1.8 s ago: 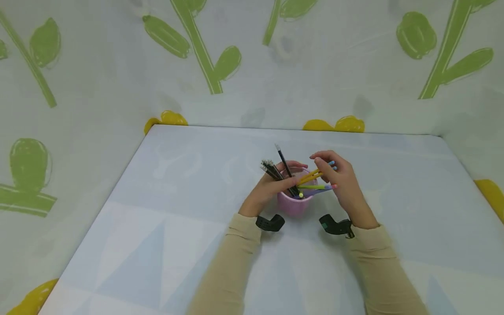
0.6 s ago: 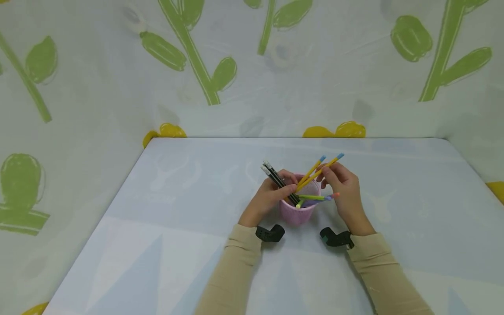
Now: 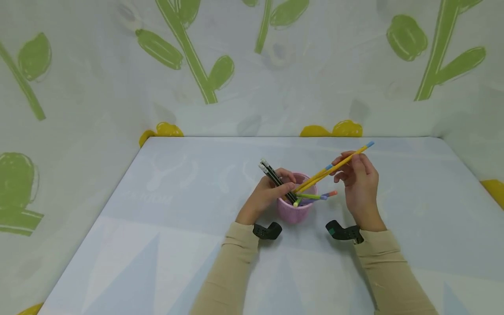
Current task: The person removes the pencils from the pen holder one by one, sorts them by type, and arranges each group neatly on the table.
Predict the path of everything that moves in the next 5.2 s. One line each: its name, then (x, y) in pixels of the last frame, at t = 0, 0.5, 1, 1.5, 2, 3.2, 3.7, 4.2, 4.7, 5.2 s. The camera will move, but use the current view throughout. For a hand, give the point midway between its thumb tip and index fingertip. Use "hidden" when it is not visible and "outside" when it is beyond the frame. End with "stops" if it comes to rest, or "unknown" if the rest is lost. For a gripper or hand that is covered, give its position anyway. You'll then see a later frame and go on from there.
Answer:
yellow pencil with blue cap: (336, 167) (353, 172) (330, 181) (323, 182) (322, 187) (315, 161) stops
bunch of colorful pencils: (313, 195) (313, 195) (313, 195) (313, 195) (313, 195) (313, 195) (313, 195) (313, 195) (313, 181) (317, 174)
left hand: (293, 185) (293, 183) (294, 180) (293, 176) stops
right hand: (347, 155) (358, 156) (331, 169) (324, 173) (320, 177) (317, 164) (303, 173) (299, 176) (294, 177) (295, 176)

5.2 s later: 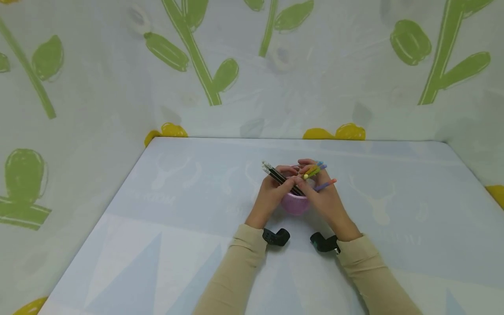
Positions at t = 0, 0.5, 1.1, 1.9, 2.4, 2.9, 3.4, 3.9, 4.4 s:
black pencil with white eraser: hidden hidden hidden (282, 174) (279, 172) (264, 170) (256, 180) (266, 181) (272, 187)
left hand: (295, 176) (295, 176) (288, 171) (281, 171) (277, 170) (250, 162) (249, 165) (255, 165) (269, 176)

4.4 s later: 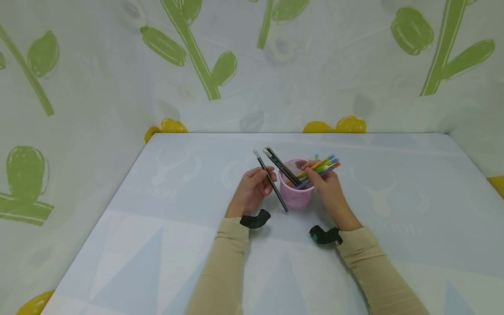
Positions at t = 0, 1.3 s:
black pencil with white eraser: (271, 181) (285, 190)
left hand: (267, 171) (286, 195)

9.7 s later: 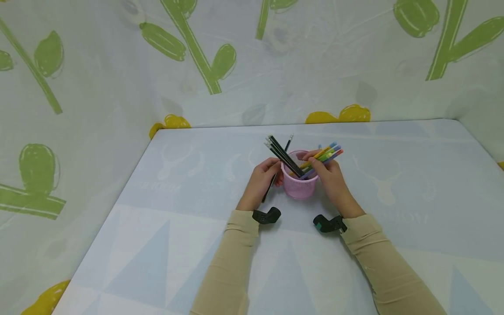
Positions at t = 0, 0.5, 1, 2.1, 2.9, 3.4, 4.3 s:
black pencil with white eraser: (277, 170) (278, 170) (278, 170) (277, 165) (260, 159) (258, 158) (266, 160)
left hand: (282, 164) (283, 164) (283, 164) (280, 161) (262, 151) stops

